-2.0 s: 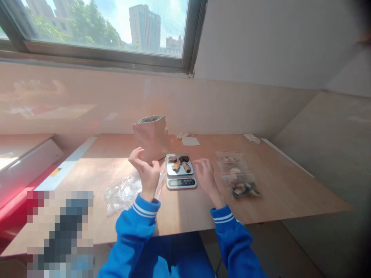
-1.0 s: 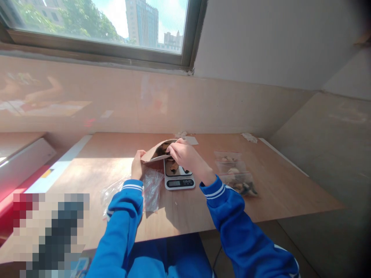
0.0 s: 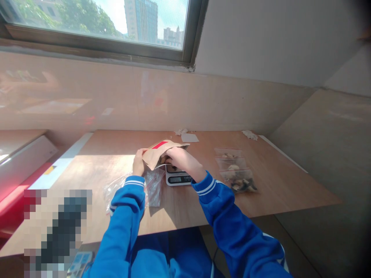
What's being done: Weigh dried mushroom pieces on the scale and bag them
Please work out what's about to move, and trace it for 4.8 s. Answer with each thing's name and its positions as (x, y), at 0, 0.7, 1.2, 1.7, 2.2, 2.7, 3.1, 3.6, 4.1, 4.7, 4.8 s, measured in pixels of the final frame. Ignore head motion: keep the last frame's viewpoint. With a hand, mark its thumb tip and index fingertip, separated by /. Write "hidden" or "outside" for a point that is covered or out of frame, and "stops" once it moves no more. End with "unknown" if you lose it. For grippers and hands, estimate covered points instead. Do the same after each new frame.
brown paper pouch: (159, 154) (159, 154) (160, 154) (158, 154) (158, 150) (157, 141) (157, 141) (157, 141) (157, 140) (151, 139) (151, 139)
dried mushroom piece: hidden hidden hidden (168, 156) (174, 149) (181, 162) (191, 160) (184, 170) (174, 168) stops
right hand: (168, 157)/(162, 158) (174, 162)/(171, 161) (174, 159)/(175, 158) (170, 156)/(168, 156) (178, 152)/(180, 151) (183, 163)/(185, 164) (192, 162)/(193, 163) (189, 174)/(187, 172) (176, 173)/(175, 168) (185, 170)/(182, 165) (187, 170)/(183, 165)

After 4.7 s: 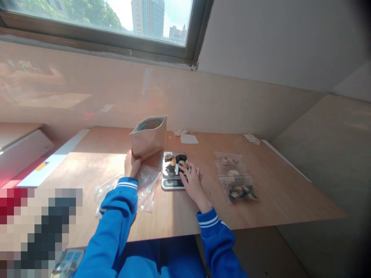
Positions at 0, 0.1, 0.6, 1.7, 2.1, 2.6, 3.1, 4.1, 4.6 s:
small clear zip bag: hidden hidden hidden (139, 186) (138, 179) (149, 180) (144, 188) (162, 167) (161, 167)
dried mushroom piece: (183, 165) (183, 165) (183, 165) (183, 165) (183, 165) (183, 165) (183, 165) (184, 168) (174, 161)
left hand: (140, 158)/(138, 151) (141, 158)/(138, 152) (140, 158)/(137, 151) (133, 195)/(130, 195) (145, 187)/(141, 189) (152, 185)/(149, 194) (127, 182)/(126, 195) (156, 161)/(153, 171) unknown
right hand: (181, 173)/(178, 167) (184, 174)/(180, 168) (204, 188)/(197, 185) (204, 189)/(197, 186) (171, 197)/(166, 194) (159, 194)/(159, 202) (169, 184)/(170, 194) (183, 168)/(181, 162) (176, 161)/(171, 158)

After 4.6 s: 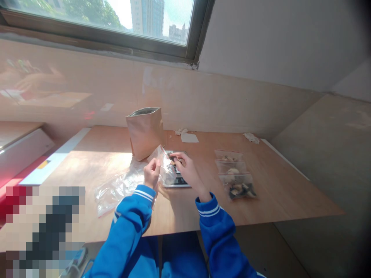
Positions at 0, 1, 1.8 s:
small clear zip bag: (162, 166) (161, 166) (154, 165)
dried mushroom piece: (175, 160) (160, 162) (155, 164)
right hand: (177, 160)/(172, 157) (162, 164)/(155, 160) (167, 167)/(167, 167)

